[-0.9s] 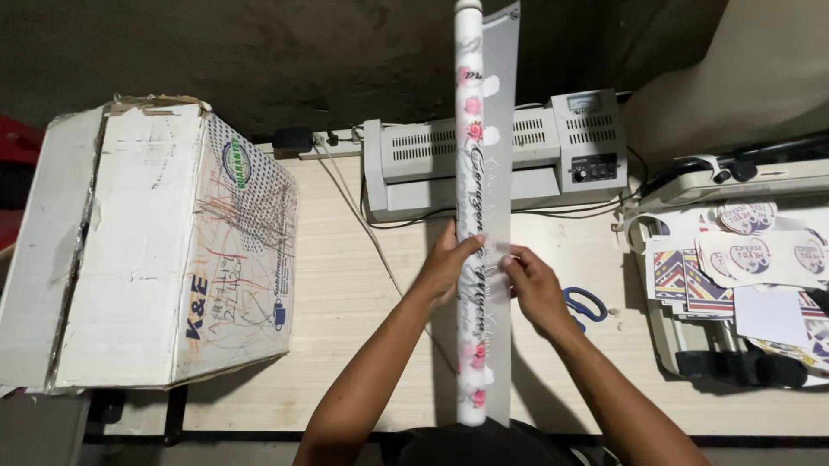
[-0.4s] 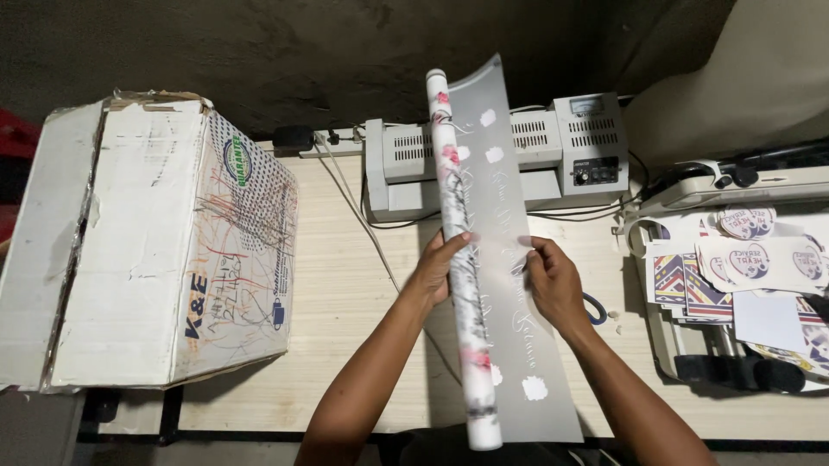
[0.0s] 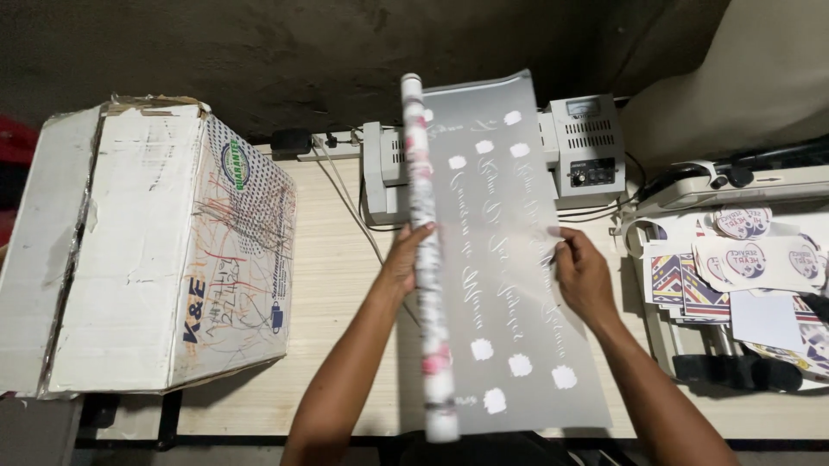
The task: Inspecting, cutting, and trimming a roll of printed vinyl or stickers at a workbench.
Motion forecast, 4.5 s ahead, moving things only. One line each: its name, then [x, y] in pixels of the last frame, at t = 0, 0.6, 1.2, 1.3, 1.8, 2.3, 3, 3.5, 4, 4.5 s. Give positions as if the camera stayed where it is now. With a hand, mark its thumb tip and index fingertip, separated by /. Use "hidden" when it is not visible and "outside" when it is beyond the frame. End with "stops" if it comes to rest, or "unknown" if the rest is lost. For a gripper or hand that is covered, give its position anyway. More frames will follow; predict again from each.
roll of translucent printed transfer film: [492, 259] [484, 246] [478, 240] [478, 240] [475, 235] [475, 236] [475, 234] [475, 236] [490, 238] [499, 232]
left hand: [434, 226]/[434, 221] [405, 238]/[403, 229] [406, 234]/[405, 227] [406, 234]/[405, 227] [408, 234]/[406, 224] [408, 233]/[405, 224] [410, 233]/[406, 222] [405, 235]/[403, 225] [391, 234]/[396, 224] [382, 231]/[385, 228]
right hand: [559, 246]/[551, 234] [581, 248]/[581, 240] [567, 277]/[565, 274] [569, 276]/[569, 271] [666, 351]/[655, 346] unknown

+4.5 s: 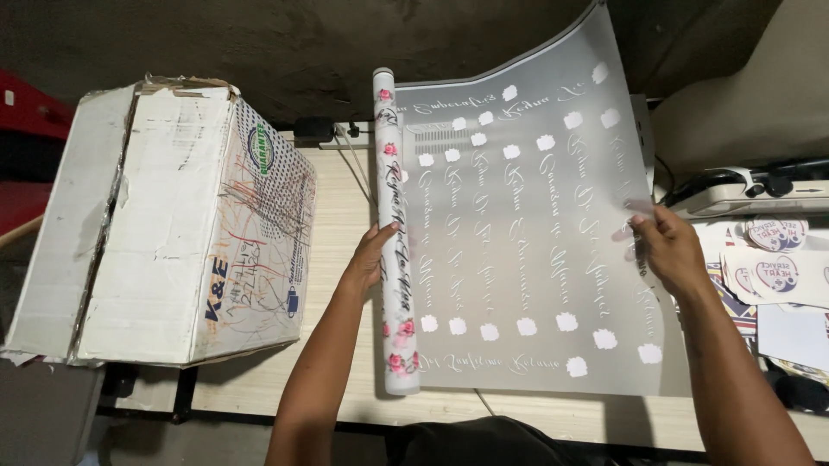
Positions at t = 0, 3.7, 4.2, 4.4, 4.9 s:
roll of translucent printed transfer film: [516, 230] [537, 201] [541, 199] [538, 201] [531, 209]
left hand: [397, 225]/[401, 222] [330, 253]/[334, 244] [328, 254]/[325, 235] [326, 253]/[322, 231] [318, 230]/[307, 203]
right hand: [634, 217]/[626, 206] [764, 150]/[761, 163] unknown

